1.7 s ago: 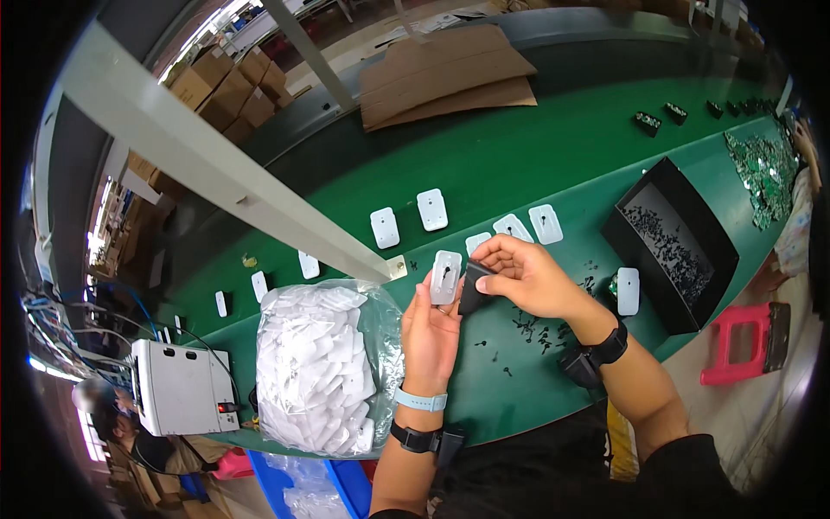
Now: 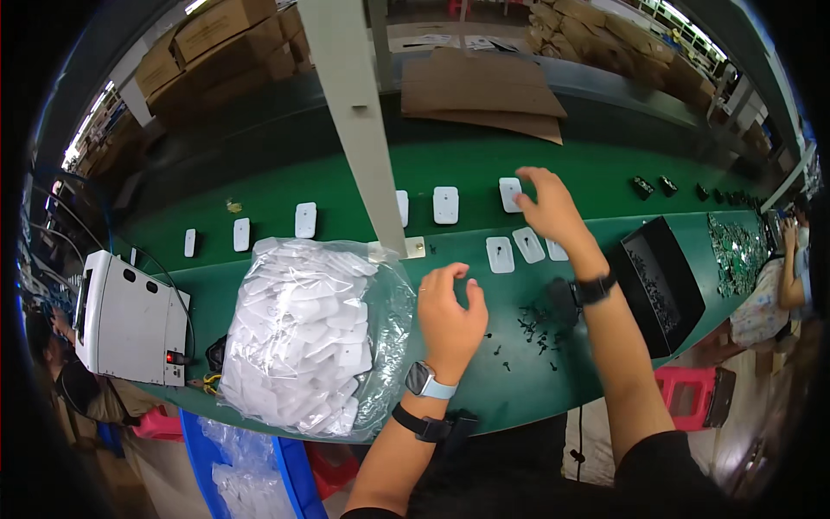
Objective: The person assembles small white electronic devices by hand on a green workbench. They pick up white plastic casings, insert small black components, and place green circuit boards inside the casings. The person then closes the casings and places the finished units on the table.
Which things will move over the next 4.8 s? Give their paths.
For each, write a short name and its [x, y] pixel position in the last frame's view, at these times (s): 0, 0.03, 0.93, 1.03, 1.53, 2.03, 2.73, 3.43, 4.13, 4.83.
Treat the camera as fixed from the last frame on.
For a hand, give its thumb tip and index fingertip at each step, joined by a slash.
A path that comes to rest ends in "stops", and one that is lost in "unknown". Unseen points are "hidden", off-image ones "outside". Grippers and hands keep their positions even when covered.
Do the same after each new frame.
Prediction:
white plastic cover: hidden hidden hidden [329, 317] [411, 310] [473, 265] [475, 282] [476, 279] [474, 284] [485, 291]
left hand: [472, 281]/[466, 271] [470, 282]/[464, 271] [352, 349]/[345, 338] [346, 335]/[341, 322] [386, 318]/[385, 315] [463, 267]/[472, 259] [463, 280]/[473, 274] [466, 278]/[479, 275] [477, 284]/[475, 275] [481, 292]/[482, 290]
right hand: [519, 202]/[518, 185] [515, 215]/[513, 201] [490, 331]/[489, 330] [491, 329]/[489, 328] [491, 320]/[491, 315] [497, 283]/[501, 278] [498, 283]/[499, 271] [503, 285]/[507, 276] [495, 291]/[503, 277] [502, 287]/[502, 258]

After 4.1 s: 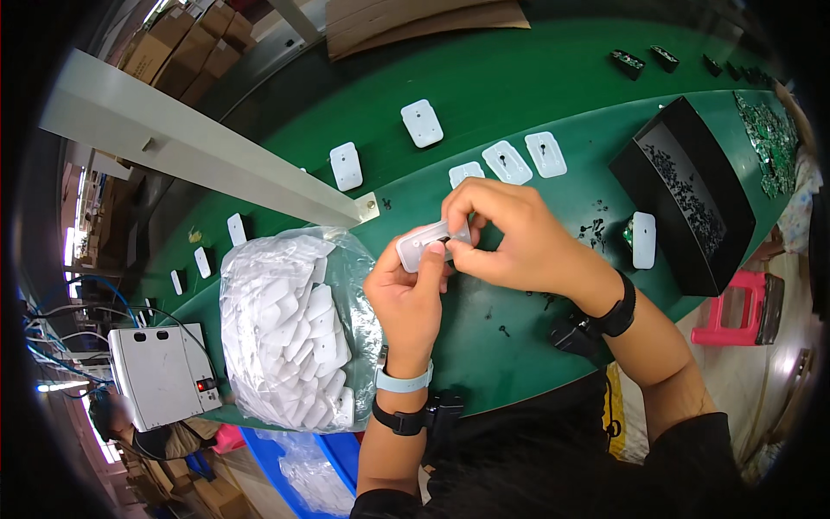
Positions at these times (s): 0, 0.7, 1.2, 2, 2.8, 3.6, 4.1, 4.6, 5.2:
white plastic cover: [431, 244] [449, 248] [447, 227] [425, 212] [425, 219] [415, 218] [417, 218] [419, 218] [433, 220]
black housing with circuit board: [626, 62] [626, 62] [621, 65] [468, 240] [471, 219] [471, 240] [475, 238] [474, 229] [480, 232]
small black pin: [444, 240] [446, 229] [448, 222] [425, 205] [425, 214] [414, 211] [416, 211] [419, 211] [432, 212]
left hand: [436, 241]/[435, 229] [450, 248]/[451, 244] [441, 230]/[453, 223] [406, 230]/[423, 197] [412, 240]/[421, 209] [397, 238]/[409, 210] [400, 237]/[410, 208] [399, 239]/[407, 208] [424, 243]/[427, 217]
right hand: [458, 249]/[462, 228] [464, 243]/[459, 201] [618, 75]/[625, 46] [482, 264]/[473, 213] [488, 222]/[470, 175] [496, 256]/[468, 221] [496, 260]/[467, 234] [485, 259]/[481, 196] [489, 238]/[477, 193]

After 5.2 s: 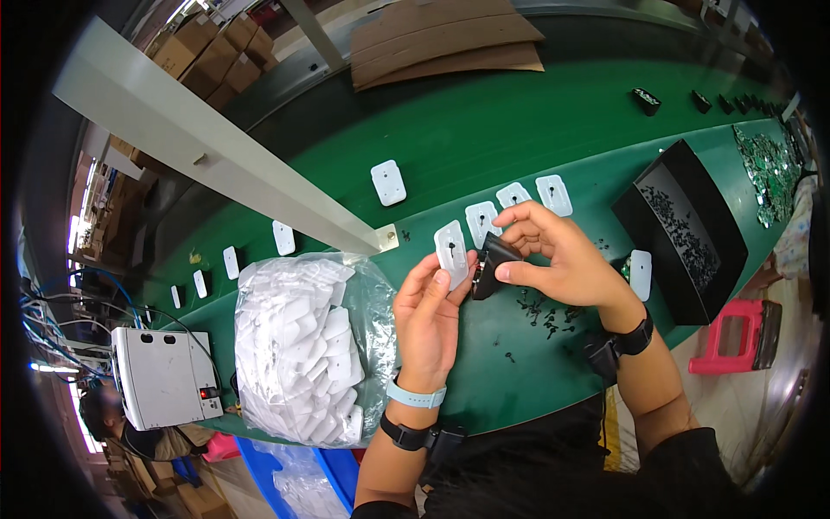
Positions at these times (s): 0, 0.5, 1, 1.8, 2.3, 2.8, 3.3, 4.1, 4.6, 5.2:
white plastic cover: [451, 253] [475, 255] [474, 257] [445, 259] [432, 256] [434, 256] [435, 258] [450, 262] [472, 261] [474, 261]
small black pin: [451, 247] hidden hidden [444, 252] [431, 248] [433, 249] [433, 250] [451, 256] [472, 257] hidden
left hand: [442, 274]/[446, 250] [473, 285]/[466, 257] [477, 289]/[467, 258] [431, 272]/[433, 239] [415, 272]/[420, 241] [419, 275]/[423, 243] [419, 276]/[424, 245] [437, 284]/[440, 256] [469, 291]/[464, 260] [480, 296]/[471, 263]
right hand: [501, 272]/[492, 231] [497, 266]/[491, 235] [495, 270]/[487, 235] [507, 267]/[488, 218] [503, 292]/[489, 262] [510, 290]/[494, 278] [504, 294]/[492, 280] [505, 285]/[494, 245] [495, 267]/[492, 236] [493, 277]/[488, 242]

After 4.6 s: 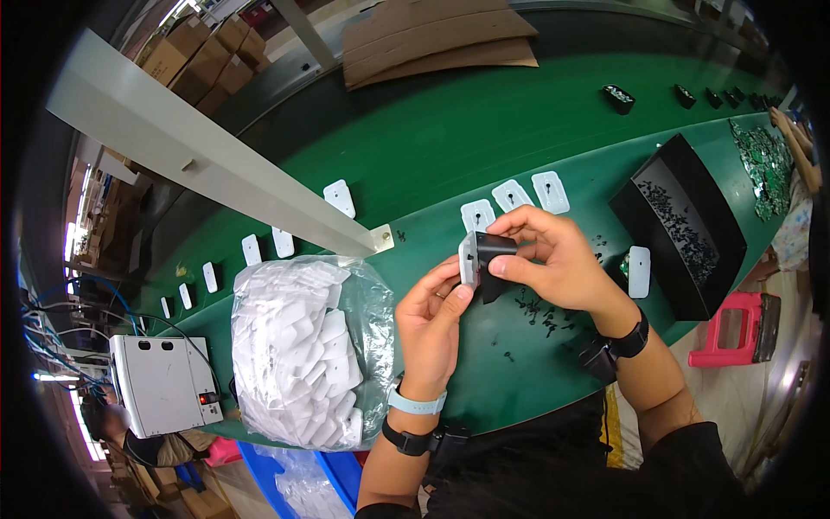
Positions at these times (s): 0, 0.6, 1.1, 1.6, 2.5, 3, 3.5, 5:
white plastic cover: [468, 261] [469, 262] [468, 263] [487, 258] [436, 160] [382, 184] stops
black housing with circuit board: [494, 263] [488, 264] [483, 262] [476, 239] [445, 161] [385, 190] stops
left hand: [466, 292]/[460, 260] [477, 296]/[468, 263] [475, 291]/[470, 269] [475, 280]/[460, 254] [468, 264]/[459, 255] [454, 288]/[453, 284] [344, 373]/[330, 359] [505, 306]/[480, 265]
right hand: [492, 267]/[488, 235] [491, 277]/[484, 241] [484, 285]/[479, 239] [491, 275]/[481, 230] [454, 157]/[447, 119] [530, 270]/[530, 266] [533, 277]/[533, 278] [493, 279]/[499, 270]

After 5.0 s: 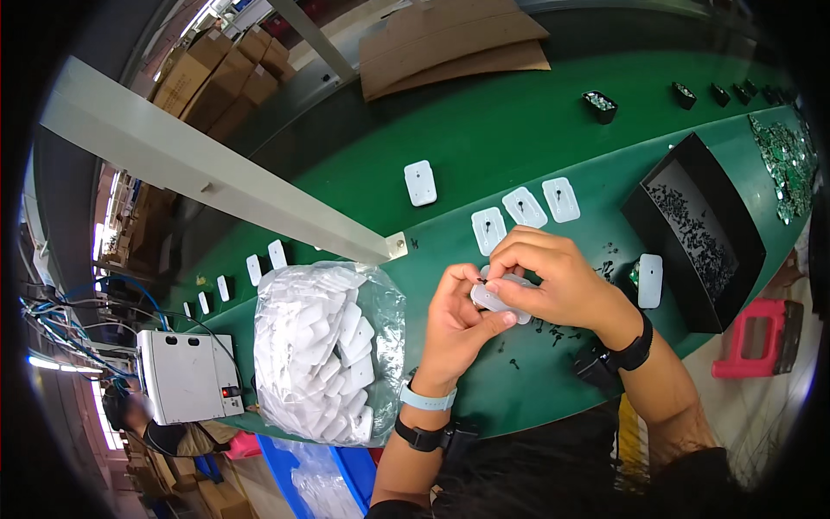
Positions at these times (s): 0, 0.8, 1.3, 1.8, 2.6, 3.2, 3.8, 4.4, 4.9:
white plastic cover: [501, 300] [476, 281] [475, 281] [474, 286] [471, 263] [460, 262] [464, 275] [471, 274] [475, 265]
black housing with circuit board: [599, 106] [599, 106] [599, 106] [599, 106] [580, 112] [492, 237] [487, 275] [486, 278] [480, 256]
small black pin: [484, 282] [488, 277] [486, 277] [481, 284] [469, 262] [457, 258] [465, 267] hidden hidden
left hand: [509, 314]/[485, 273] [485, 293]/[464, 256] [488, 292]/[469, 256] [481, 290]/[471, 264] [466, 269]/[466, 254] [425, 268]/[454, 244] [442, 283]/[451, 250] [461, 290]/[467, 257] [478, 289]/[456, 266]
right hand: [495, 288]/[500, 278] [503, 285]/[508, 277] [501, 287]/[504, 277] [494, 283]/[498, 266] [579, 117]/[582, 98] [508, 242]/[510, 197] [492, 284]/[492, 252] [491, 288]/[488, 255] [482, 281]/[477, 239]

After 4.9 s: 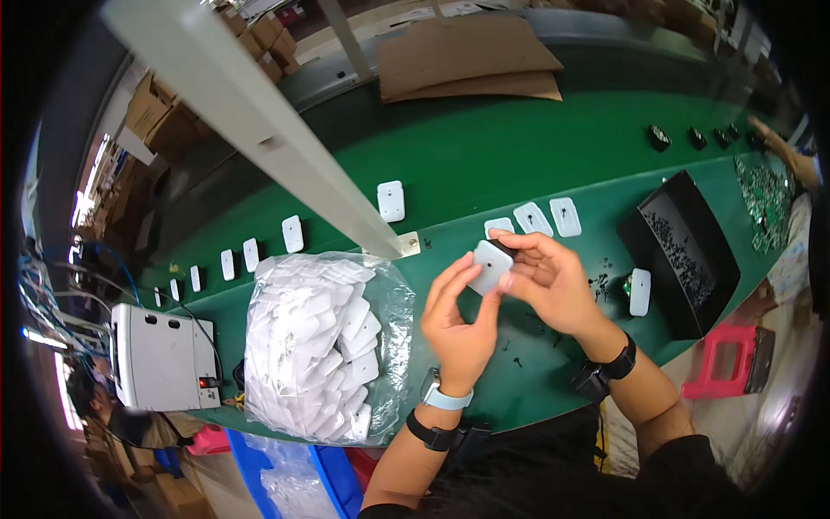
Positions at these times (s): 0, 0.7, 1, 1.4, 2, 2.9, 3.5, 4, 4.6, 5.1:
white plastic cover: [489, 267] [474, 173] [487, 173] [454, 187] stops
black housing with circuit board: [501, 257] [482, 173] [496, 173] [453, 192] stops
white plastic cover: hidden hidden hidden hidden [360, 296] [483, 265] [492, 268] [490, 270] [493, 279] [495, 278]
small black pin: hidden hidden hidden hidden [505, 344] [511, 262] [501, 265] [500, 266] [503, 275] [502, 276]
left hand: [492, 288]/[477, 265] [502, 261]/[485, 243] [519, 271]/[517, 263] [471, 275]/[468, 270] [356, 312]/[348, 313] [484, 276]/[481, 250] [499, 280]/[491, 257] [495, 280]/[489, 258] [496, 291]/[488, 270] [491, 290]/[486, 271]
right hand: [501, 280]/[499, 241] [479, 181]/[470, 160] [486, 177]/[480, 154] [514, 233]/[512, 225] [515, 342]/[509, 337] [519, 269]/[526, 261] [512, 268]/[518, 261] [511, 270]/[519, 266] [513, 280]/[520, 272] [510, 273]/[514, 252]

